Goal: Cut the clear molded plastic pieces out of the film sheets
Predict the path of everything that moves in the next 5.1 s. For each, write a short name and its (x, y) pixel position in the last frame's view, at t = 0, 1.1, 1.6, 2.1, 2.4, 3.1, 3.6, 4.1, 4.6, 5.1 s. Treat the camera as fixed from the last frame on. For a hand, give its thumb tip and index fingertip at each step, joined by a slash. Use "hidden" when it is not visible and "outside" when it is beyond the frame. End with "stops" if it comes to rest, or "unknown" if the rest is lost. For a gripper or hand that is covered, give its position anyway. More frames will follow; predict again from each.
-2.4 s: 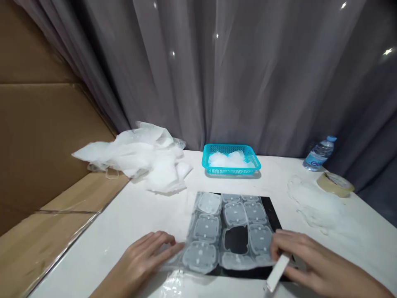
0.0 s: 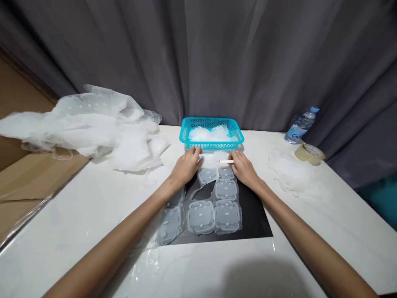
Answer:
white craft knife: (227, 161) (235, 182) (273, 222) (264, 229) (263, 231) (264, 251) (266, 235) (288, 170) (260, 183) (257, 205)
clear molded plastic sheet: (215, 195) (213, 194) (211, 189) (214, 189) (213, 189) (213, 188) (216, 187) (216, 186) (210, 178) (210, 178)
clear molded plastic piece: (228, 217) (226, 213) (229, 214) (230, 214) (228, 213) (228, 213) (226, 212) (245, 171) (224, 201) (220, 197)
clear molded plastic piece: (201, 217) (198, 217) hidden hidden hidden hidden hidden hidden (201, 226) (201, 226)
long translucent white film strip: (164, 207) (160, 205) (149, 208) stops
left hand: (203, 159)/(202, 157) (209, 174)/(209, 172) (228, 229)/(231, 215) (230, 229)/(231, 215) (231, 229)/(232, 214) (230, 229)/(236, 205) (229, 229)/(220, 185) (224, 232)/(220, 185) (227, 195)/(234, 196) (224, 192)/(224, 192)
right hand: (233, 162)/(229, 161) (229, 185)/(235, 186) (255, 219)/(245, 225) (237, 233)/(237, 232) (236, 234)/(236, 234) (239, 233)/(234, 238) (241, 209)/(225, 208) (260, 164)/(254, 162) (248, 172)/(232, 187) (231, 195)/(235, 200)

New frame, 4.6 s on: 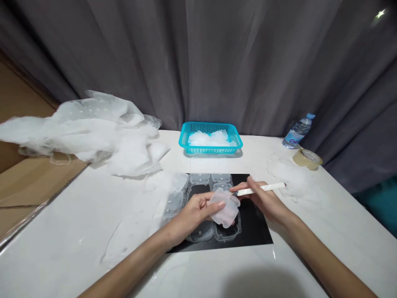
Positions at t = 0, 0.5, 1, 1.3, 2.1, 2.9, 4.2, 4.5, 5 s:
white craft knife: (261, 189) (258, 210) (266, 194) (265, 193) (261, 245) (237, 212) (254, 201) (255, 206) (259, 212)
clear molded plastic piece: (225, 207) (221, 203) (226, 204) (226, 203) (217, 212) (192, 135) hidden hidden hidden
left hand: (228, 201)/(235, 201) (225, 197)/(225, 197) (220, 194)/(230, 196) (223, 202)/(231, 196) (223, 216)/(217, 213) (193, 135)/(193, 136) (132, 179)/(134, 180) (136, 183)/(137, 185) (136, 185)/(134, 189)
right hand: (248, 178)/(233, 192) (232, 200)/(235, 205) (235, 193)/(243, 209) (235, 194)/(244, 210) (232, 218)/(232, 217) (231, 193)/(233, 199) (249, 198)/(254, 205) (253, 208)/(261, 217) (257, 217)/(271, 221)

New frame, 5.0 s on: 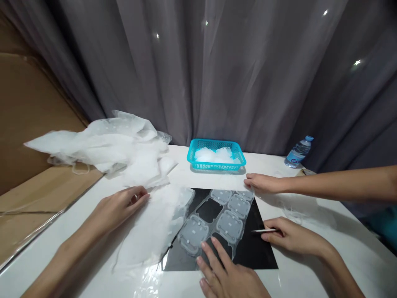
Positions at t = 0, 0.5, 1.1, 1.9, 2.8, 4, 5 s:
white craft knife: (264, 231) (264, 229) (265, 226) (246, 212) (186, 234) (176, 254) (197, 253)
clear molded plastic sheet: (218, 219) (218, 219) (218, 219) (213, 224) (211, 221) (208, 225) (211, 215)
clear molded plastic piece: (194, 234) (194, 234) (194, 234) (191, 239) (186, 255) (185, 271) (187, 265)
long translucent white film strip: (156, 227) (156, 227) (156, 227) (158, 228) (157, 238) (149, 240) (123, 241)
left hand: (148, 195)/(145, 199) (146, 197)/(141, 203) (148, 198)/(144, 204) (182, 239)/(183, 221) (186, 224)/(182, 233) (176, 237)/(167, 239) (159, 216)/(146, 207)
right hand: (262, 236)/(277, 241) (244, 232)/(247, 238) (260, 226)/(274, 236) (241, 215)/(250, 211) (190, 231)/(187, 238) (180, 245)/(180, 252) (202, 236)/(195, 235)

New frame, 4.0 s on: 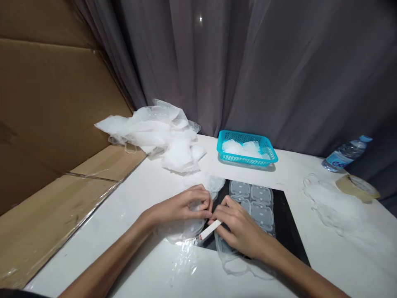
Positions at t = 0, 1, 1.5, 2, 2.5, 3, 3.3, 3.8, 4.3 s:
white craft knife: (210, 230) (230, 234) (264, 198) (265, 184) (269, 178) (296, 221) (280, 235) (280, 253) (280, 265)
clear molded plastic sheet: (249, 211) (248, 203) (245, 215) (245, 218) (254, 212) (256, 207) (254, 203) stops
clear molded plastic piece: (226, 247) (225, 241) (224, 241) (226, 238) (239, 234) (242, 226) (240, 225) (239, 230) (239, 229)
long translucent white film strip: (189, 214) (166, 210) (179, 197) (142, 161) (145, 175) stops
left hand: (213, 216)/(204, 216) (194, 195)/(181, 185) (191, 190)/(182, 191) (161, 161)/(159, 165) (249, 206)/(250, 198) (245, 223)/(250, 187) (241, 236)/(248, 218) (239, 244)/(250, 225) (237, 242)/(250, 225)
right hand: (213, 223)/(213, 229) (234, 220)/(227, 218) (261, 196)/(266, 194) (269, 183)/(269, 184) (270, 176)/(269, 175) (291, 209)/(262, 219) (250, 234)/(250, 236) (251, 247)/(249, 247) (250, 249)/(249, 252)

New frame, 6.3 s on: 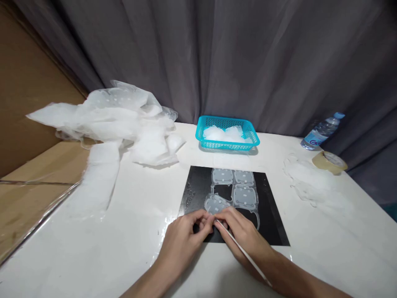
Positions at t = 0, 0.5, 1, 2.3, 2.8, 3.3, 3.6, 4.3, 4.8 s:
white craft knife: (243, 252) (286, 172) (272, 190) (244, 205) (244, 214) (263, 208) (268, 203) (265, 201) (262, 198)
clear molded plastic sheet: (233, 191) (240, 183) (233, 187) (232, 181) (233, 183) (234, 184) (235, 184) stops
clear molded plastic piece: (217, 206) (245, 167) (231, 195) (235, 195) (236, 195) (244, 193) (248, 193) (249, 195) (247, 204)
left hand: (215, 216)/(208, 234) (205, 222)/(205, 230) (217, 196)/(217, 179) (230, 183)/(227, 193) (231, 180)/(227, 193) (228, 175)/(223, 187) (238, 184)/(243, 192) (239, 190)/(239, 197) (238, 194)/(242, 196)
right hand: (219, 225)/(214, 225) (263, 158)/(260, 165) (243, 184)/(237, 189) (235, 189)/(234, 189) (236, 192)/(233, 195) (249, 186)/(248, 187) (251, 183)/(251, 184) (247, 186)/(241, 182) (244, 188)/(249, 202)

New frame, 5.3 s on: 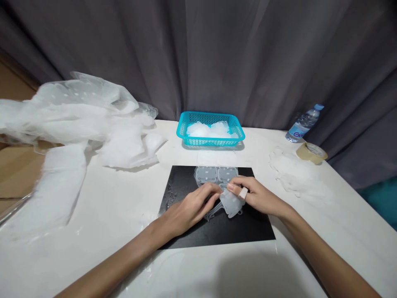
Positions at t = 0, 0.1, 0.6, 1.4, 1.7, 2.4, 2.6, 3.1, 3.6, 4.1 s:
white craft knife: (243, 193) (244, 195) (245, 198) (224, 235) (222, 247) (234, 215) (236, 218) (235, 231) (232, 239) (233, 246)
clear molded plastic piece: (231, 202) (231, 203) (231, 201) (227, 204) (216, 210) (204, 217) (203, 214) (209, 214) (204, 220) (204, 216)
left hand: (217, 198)/(221, 198) (218, 196)/(221, 198) (223, 196)/(226, 191) (211, 197)/(211, 201) (222, 207)/(221, 210) (219, 212)/(212, 215) (219, 212)/(212, 214) (219, 212)/(216, 212) (219, 214)/(215, 215) (217, 217)/(214, 217)
right hand: (227, 186)/(233, 199) (227, 187)/(233, 200) (229, 190)/(229, 198) (228, 205)/(223, 199) (215, 216)/(211, 210) (219, 204)/(217, 207) (219, 204)/(218, 208) (222, 206)/(222, 209) (224, 204)/(221, 210) (222, 208)/(220, 214)

